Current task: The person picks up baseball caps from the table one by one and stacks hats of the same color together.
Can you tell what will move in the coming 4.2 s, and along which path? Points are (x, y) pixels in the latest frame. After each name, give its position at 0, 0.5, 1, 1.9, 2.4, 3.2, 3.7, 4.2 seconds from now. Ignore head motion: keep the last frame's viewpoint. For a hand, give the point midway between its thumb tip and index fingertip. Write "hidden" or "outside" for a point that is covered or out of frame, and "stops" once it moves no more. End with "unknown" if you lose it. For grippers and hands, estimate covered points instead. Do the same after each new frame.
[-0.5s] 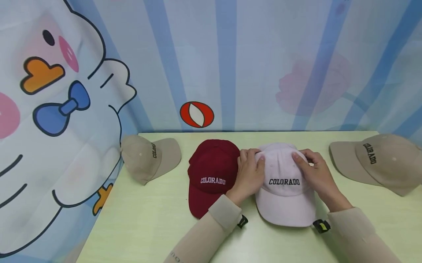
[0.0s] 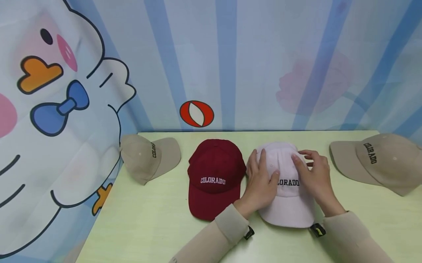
right hand: (290, 152) (292, 156) (291, 159) (291, 160) (292, 160) (334, 161) (378, 158) (412, 158)

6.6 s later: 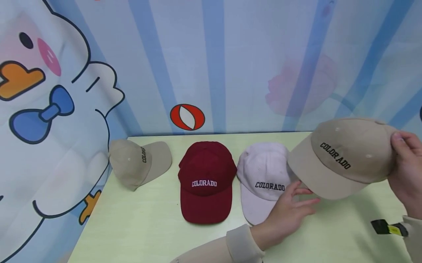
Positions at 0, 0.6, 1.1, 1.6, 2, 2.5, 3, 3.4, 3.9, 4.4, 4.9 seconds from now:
white Colorado baseball cap: (266, 183) (266, 183) (266, 183) (266, 183) (266, 183) (266, 183) (268, 175) (268, 173) (267, 170) (265, 166) (265, 166)
beige Colorado baseball cap: (343, 157) (315, 167) (274, 204) (251, 230) (244, 241) (242, 245) (242, 239) (240, 236) (239, 232) (239, 232) (232, 234)
dark red Colorado baseball cap: (206, 182) (206, 182) (206, 182) (206, 182) (206, 182) (206, 182) (206, 182) (206, 171) (205, 168) (201, 169) (201, 169)
left hand: (303, 187) (256, 180) (235, 166) (235, 194) (227, 213) (224, 217) (224, 206) (225, 200) (225, 194) (221, 190) (189, 171)
right hand: (371, 137) (343, 142) (292, 163) (260, 190) (254, 207) (254, 214) (250, 200) (249, 195) (248, 190) (247, 186) (223, 168)

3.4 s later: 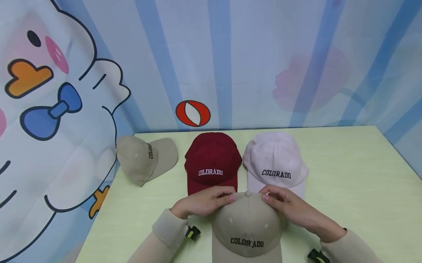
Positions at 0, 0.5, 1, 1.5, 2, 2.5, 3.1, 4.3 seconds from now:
beige Colorado baseball cap: (247, 232) (246, 229) (246, 229) (239, 231) stops
beige Colorado baseball cap: (145, 159) (145, 159) (145, 159) (145, 159) (145, 159) (144, 157) (145, 158) (149, 150)
left hand: (231, 197) (232, 191) (228, 187) (195, 167) (148, 151) (126, 155) (130, 154) (126, 138)
right hand: (256, 192) (255, 187) (253, 182) (229, 164) (194, 150) (177, 150) (174, 155) (184, 139)

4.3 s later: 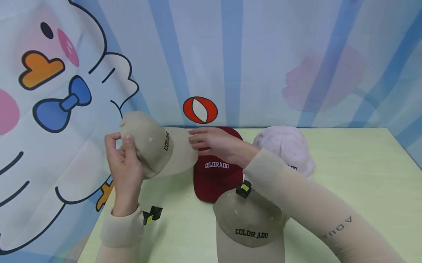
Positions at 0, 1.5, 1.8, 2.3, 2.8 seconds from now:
beige Colorado baseball cap: (158, 146) (234, 199) (244, 210) (255, 230) hidden
left hand: (135, 134) (197, 157) (213, 166) (234, 186) unknown
right hand: (192, 135) (236, 142) (259, 164) (281, 196) unknown

